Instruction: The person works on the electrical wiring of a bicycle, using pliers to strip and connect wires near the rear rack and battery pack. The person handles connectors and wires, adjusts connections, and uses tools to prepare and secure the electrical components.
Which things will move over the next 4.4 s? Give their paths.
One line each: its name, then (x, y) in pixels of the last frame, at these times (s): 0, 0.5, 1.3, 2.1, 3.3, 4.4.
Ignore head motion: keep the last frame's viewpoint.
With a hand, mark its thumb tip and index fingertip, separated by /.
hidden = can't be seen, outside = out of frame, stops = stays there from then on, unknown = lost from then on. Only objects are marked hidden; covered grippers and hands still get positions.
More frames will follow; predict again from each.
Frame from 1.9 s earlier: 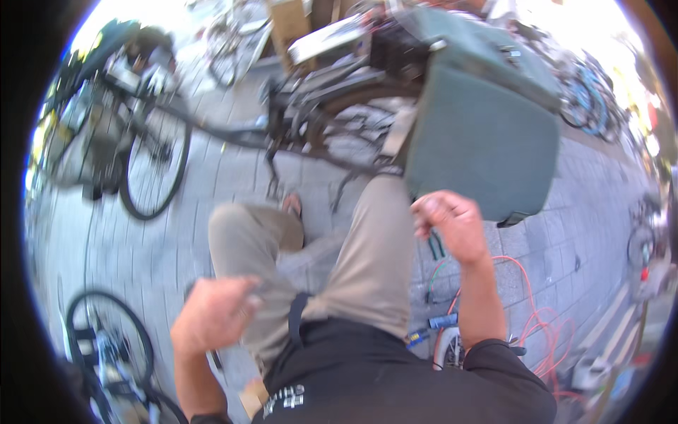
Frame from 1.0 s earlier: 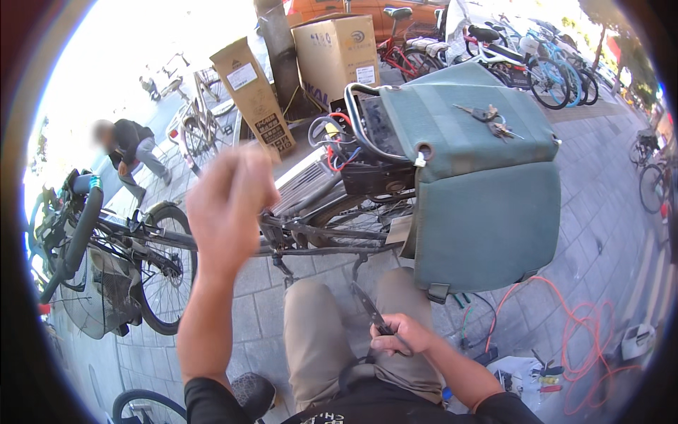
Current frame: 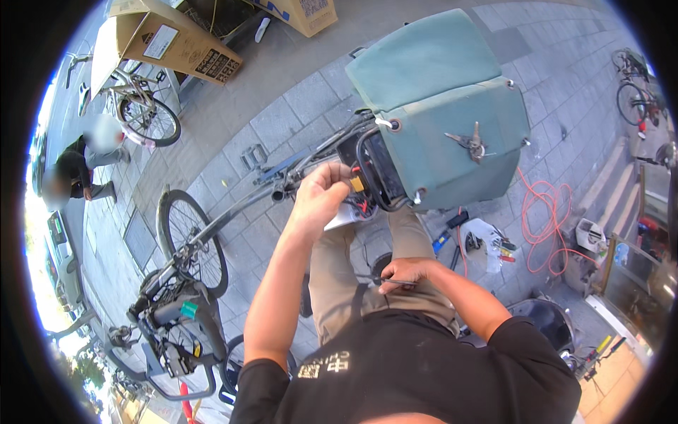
large dark metal scissors: (386, 281) (447, 254) (418, 226) (433, 205) (431, 156) (431, 156)
yellow battery plug with red and black leads: (356, 181) (345, 183) hidden (359, 186) (362, 178) (351, 155)
left hand: (345, 188)/(351, 175) (337, 190)/(341, 178) (357, 179)/(350, 179) (365, 199)/(359, 188) (368, 186)/(356, 186) (365, 196)/(354, 192)
right hand: (380, 293)/(389, 291) (447, 274)/(446, 271) (409, 245)/(413, 250) (418, 205)/(431, 203) (372, 168)/(373, 161) (357, 152)/(361, 154)

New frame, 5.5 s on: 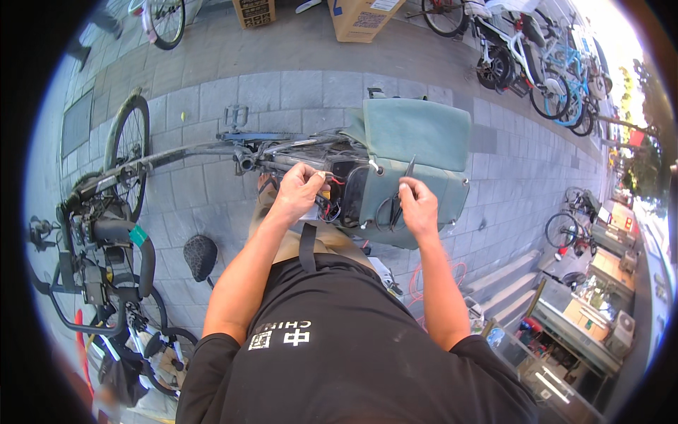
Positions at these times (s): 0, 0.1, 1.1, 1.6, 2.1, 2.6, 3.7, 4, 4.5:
large dark metal scissors: (403, 192) (403, 192) (399, 203) (371, 235) (365, 224) (366, 219) (360, 217) stops
yellow battery plug with red and black leads: (321, 175) (319, 174) (313, 180) (309, 183) (311, 182) (320, 184) hidden hidden hidden
left hand: (322, 173)/(320, 177) (320, 172)/(317, 176) (325, 185)/(317, 187) (323, 187)/(319, 181) (324, 188)/(321, 184) (321, 179)/(326, 185) stops
right hand: (403, 185)/(401, 181) (404, 199)/(405, 195) (382, 216)/(389, 209) (365, 236)/(355, 248) (362, 218)/(350, 240) (359, 209)/(348, 230) (348, 216)/(342, 230) (350, 214)/(344, 232) (347, 220)/(346, 232)

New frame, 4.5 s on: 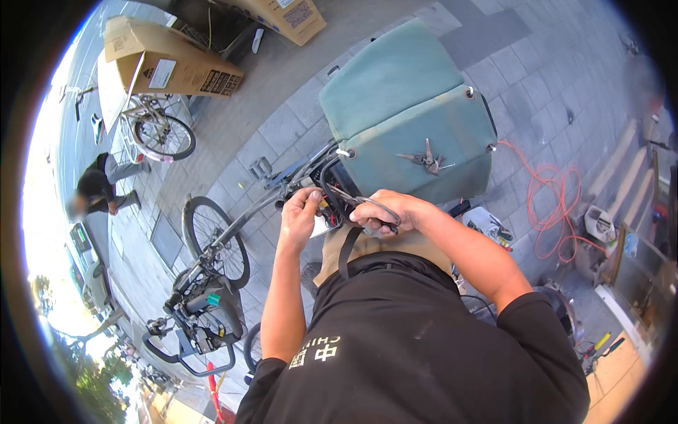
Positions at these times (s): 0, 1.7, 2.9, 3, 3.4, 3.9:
yellow battery plug with red and black leads: hidden (335, 188) (319, 197) stops
left hand: (317, 192)/(323, 192) (330, 187)/(338, 185) (326, 190)/(331, 191) stops
right hand: (353, 216)/(364, 225) (370, 208)/(383, 211) (365, 211)/(374, 217) (365, 211)/(377, 216) (364, 211)/(375, 217) (362, 211)/(371, 219)

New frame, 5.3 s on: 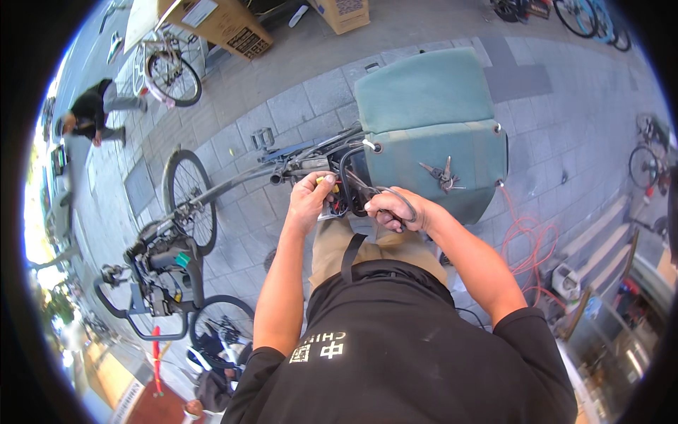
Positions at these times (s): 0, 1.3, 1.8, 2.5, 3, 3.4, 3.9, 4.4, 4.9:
left hand: (331, 176)/(335, 176) (346, 174)/(350, 177) (344, 174)/(349, 175) (339, 175)/(345, 175) (338, 178)/(344, 177) (339, 175)/(346, 176) (339, 176)/(345, 176) (379, 218)/(368, 218) (404, 192)/(404, 208)
right hand: (369, 205)/(376, 215) (377, 206)/(386, 212) (377, 205)/(390, 209) (373, 207)/(385, 212) (367, 202)/(384, 215) (372, 208)/(391, 212) (371, 206)/(390, 214) (369, 209)/(389, 216) (365, 208)/(376, 221)

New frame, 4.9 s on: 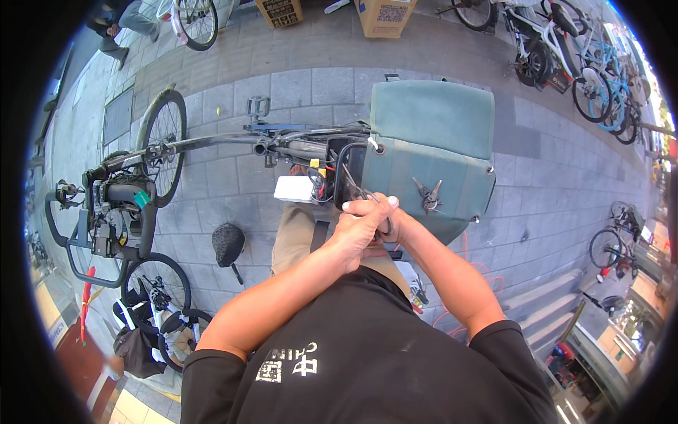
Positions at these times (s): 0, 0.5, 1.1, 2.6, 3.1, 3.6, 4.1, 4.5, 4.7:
large dark metal scissors: (361, 193) (364, 193) (356, 196) (363, 201) (361, 202) (357, 207) (362, 210) stops
left hand: (393, 199)/(383, 216) (344, 204)/(341, 214) (325, 164)/(327, 160) (323, 163)/(328, 167) (323, 171)/(322, 166) (320, 174)/(314, 176) (317, 178)/(314, 179) (313, 177)/(308, 177) (313, 175)/(309, 175)
right hand: (346, 205)/(352, 220) (349, 201)/(359, 217) (349, 202)/(356, 218) (347, 213)/(357, 224) (348, 215)/(360, 228) (345, 221)/(354, 234) (341, 218)/(355, 233) (343, 223)/(358, 234) (342, 221)/(348, 232)

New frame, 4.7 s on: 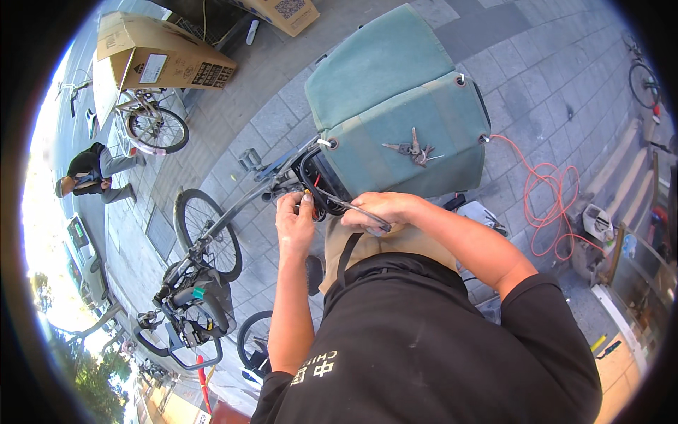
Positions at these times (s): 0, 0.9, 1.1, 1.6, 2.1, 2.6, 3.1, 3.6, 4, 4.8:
large dark metal scissors: (352, 209) (353, 200) (358, 197) (369, 201) (457, 112) (452, 118) stops
yellow battery plug with red and black leads: (307, 193) (312, 193) (314, 189) (296, 192) (285, 206) (290, 230) (310, 271) (305, 296) (330, 289) (355, 280)
left hand: (307, 196)/(307, 197) (312, 193)/(313, 189) (314, 191)/(315, 188) (295, 194)/(301, 188) (284, 208)/(289, 201) (288, 227)/(297, 220) (309, 268)/(314, 262) (299, 293)/(307, 291) (324, 283)/(323, 293) (352, 282)/(350, 290)
right hand: (347, 223)/(362, 227) (354, 214)/(373, 217) (356, 214)/(376, 216) (372, 221)/(391, 221) (458, 136)/(470, 122) (455, 142)/(462, 127) (313, 288)/(321, 278) (310, 304)/(311, 301) (336, 296)/(341, 296) (359, 280)/(361, 284)

